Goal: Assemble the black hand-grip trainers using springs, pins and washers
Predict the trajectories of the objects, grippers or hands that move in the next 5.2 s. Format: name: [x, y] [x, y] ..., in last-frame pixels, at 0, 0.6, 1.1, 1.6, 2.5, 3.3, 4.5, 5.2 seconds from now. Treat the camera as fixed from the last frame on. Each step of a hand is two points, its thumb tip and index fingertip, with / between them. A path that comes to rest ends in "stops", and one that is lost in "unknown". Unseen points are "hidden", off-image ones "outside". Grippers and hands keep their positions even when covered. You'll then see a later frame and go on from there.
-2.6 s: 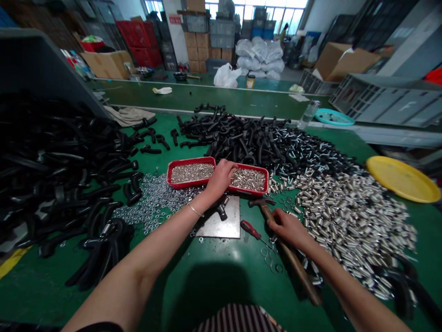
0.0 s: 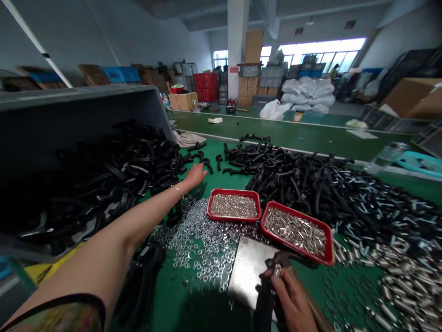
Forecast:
wooden-handled claw hammer: [312, 305] [312, 305] [312, 305] [312, 305] [313, 304] hidden outside outside
black grip handle with metal fitting: [265, 295] [264, 296] outside outside [254, 292] [257, 285] [256, 291] [264, 280]
curved black lever handle: [197, 166] [206, 161] outside outside [234, 283] [240, 271] [243, 276] [252, 263]
left hand: [209, 172]/[208, 169] [210, 170]/[209, 158] [262, 290]/[266, 300] [283, 303]/[282, 302] [265, 284]/[249, 258] [277, 220]/[276, 220] [261, 270]/[259, 273] [262, 298]/[262, 279]
right hand: [274, 276]/[266, 278] [271, 276]/[268, 284] [281, 300]/[285, 314] [296, 314]/[296, 325] [303, 290]/[295, 270] [288, 227]/[290, 229] [273, 254]/[274, 261] [353, 307]/[364, 315]

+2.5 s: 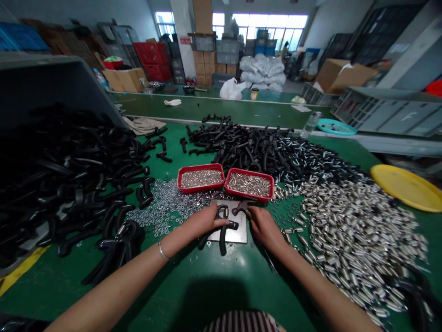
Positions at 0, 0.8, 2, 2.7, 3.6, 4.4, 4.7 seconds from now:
wooden-handled claw hammer: [266, 231] hidden [297, 236] [294, 237] [295, 233] [279, 233] [279, 233]
red-handled screwdriver: [267, 255] [267, 255] [267, 255] [267, 255] [267, 255] [235, 199] [233, 200]
black grip handle with metal fitting: [224, 233] [226, 229] [225, 232] [230, 223] [228, 229] stops
curved black lever handle: [208, 232] [212, 224] [214, 226] [220, 215] [217, 229] stops
left hand: [229, 223]/[218, 212] [235, 181]/[236, 182] [226, 216]/[225, 218] [227, 232]/[228, 222] [222, 218]/[222, 202] [221, 228]/[217, 217] [220, 228]/[216, 215]
right hand: [254, 219]/[249, 209] [244, 184]/[246, 185] [233, 203]/[234, 208] [283, 220]/[288, 221] [286, 212]/[286, 216] [236, 199]/[240, 200] [231, 201]/[235, 201]

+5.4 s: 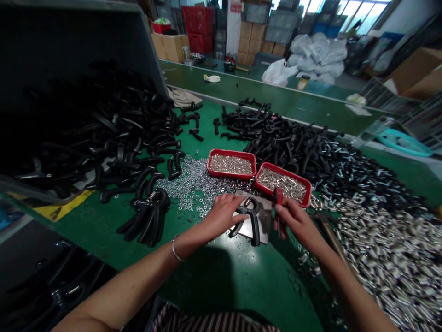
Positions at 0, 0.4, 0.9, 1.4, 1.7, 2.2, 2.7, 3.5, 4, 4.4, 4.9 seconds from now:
wooden-handled claw hammer: [338, 249] [338, 249] [338, 249] [338, 249] [338, 249] [338, 249] [339, 253] [297, 227] [291, 227] [300, 235] [302, 226]
red-handled screwdriver: [279, 207] [301, 233] stops
left hand: [245, 211]/[245, 197] [221, 161]/[221, 163] [232, 171]/[232, 174] [249, 209]/[246, 209] [244, 214]/[248, 209] [231, 170]/[229, 173] [221, 163]/[223, 164] [241, 184]/[244, 184] [246, 192]/[248, 194] [248, 193]/[249, 195] [250, 203]/[250, 198]
right hand: [278, 209]/[276, 210] [279, 192]/[277, 193] [241, 166]/[240, 165] [244, 163]/[242, 164] [255, 198]/[256, 200] [249, 209]/[249, 211] [309, 225]/[309, 222] [288, 236]/[279, 212] [285, 234]/[276, 214] [292, 233]/[290, 217] [291, 227]/[286, 208]

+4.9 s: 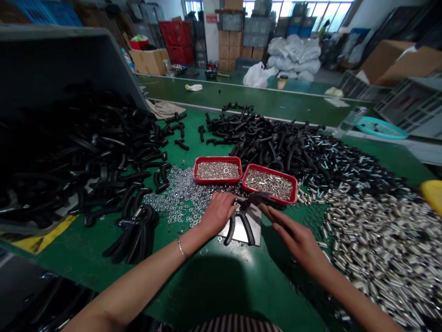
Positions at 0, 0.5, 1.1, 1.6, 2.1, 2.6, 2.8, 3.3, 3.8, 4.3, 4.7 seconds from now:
wooden-handled claw hammer: [280, 224] [259, 210] [277, 238] [290, 260] [306, 279] stops
black grip handle with metal fitting: [247, 227] [246, 226] [232, 234] [141, 236] [149, 236] stops
curved black lever handle: [231, 229] [230, 225] [218, 224] [129, 238] [137, 236] stops
silver metal cylinder: hidden hidden hidden hidden hidden [325, 223] [290, 233] [261, 246] [265, 241] [256, 232] [258, 224]
left hand: [238, 206]/[238, 200] [236, 221]/[239, 217] [220, 228]/[218, 226] [125, 230]/[123, 225] [196, 221]/[200, 214] [192, 233]/[193, 232] [198, 226]/[198, 223] [185, 225]/[187, 221] [209, 221]/[210, 216] [253, 228]/[251, 224] [253, 225]/[253, 221]
right hand: [277, 225]/[270, 207] [262, 210]/[251, 193] [277, 244]/[274, 221] [291, 265]/[287, 249] [340, 251]/[332, 245] [324, 226]/[323, 222] [292, 237]/[288, 230] [264, 248]/[260, 245] [268, 243]/[265, 239] [262, 229]/[261, 231] [260, 221]/[256, 221]

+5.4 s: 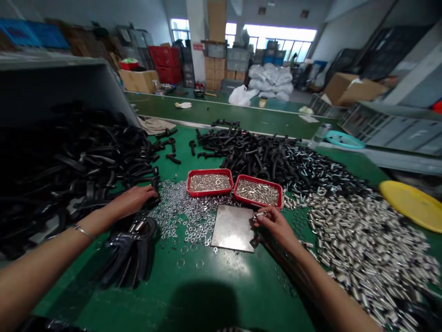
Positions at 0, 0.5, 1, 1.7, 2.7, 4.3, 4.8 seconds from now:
black grip handle: [154, 196] [163, 200] [232, 236] [230, 258] [234, 230] [252, 213] [244, 218]
silver metal cylinder: [260, 215] [250, 218] [248, 224] [233, 224] [229, 210] hidden hidden
left hand: [147, 197]/[156, 200] [162, 195]/[168, 182] [238, 230]/[235, 216] [239, 231]/[237, 235] [236, 213]/[236, 213] unknown
right hand: [259, 216]/[261, 213] [251, 217]/[253, 215] [251, 225]/[252, 221] [260, 228]/[257, 230] [243, 222]/[239, 223] [250, 219]/[255, 206] [240, 224]/[244, 212]

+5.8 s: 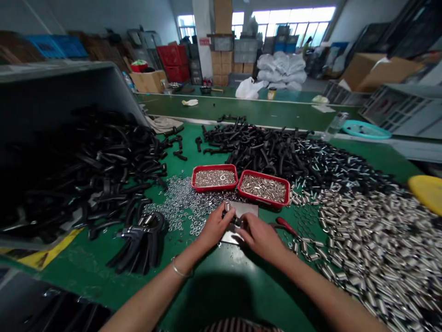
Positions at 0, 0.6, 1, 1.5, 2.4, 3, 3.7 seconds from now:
wooden-handled claw hammer: hidden hidden hidden [294, 258] [286, 246] [284, 232] [276, 232]
black grip handle: [233, 223] [236, 224] [237, 226] [237, 220] [236, 219] [237, 220] [245, 222]
silver metal cylinder: [227, 207] [230, 209] [246, 213] [246, 213] [245, 213] [244, 214] [252, 211]
left hand: [234, 209]/[233, 214] [236, 212]/[237, 214] [246, 220]/[242, 219] [254, 185]/[253, 190] [237, 208]/[234, 212] [245, 228]/[240, 201] [252, 237]/[238, 207]
right hand: [237, 224]/[237, 229] [242, 229]/[243, 224] [255, 232]/[254, 224] [295, 264]/[291, 254] [282, 241]/[279, 243] [277, 232]/[270, 222] [250, 217]/[243, 217]

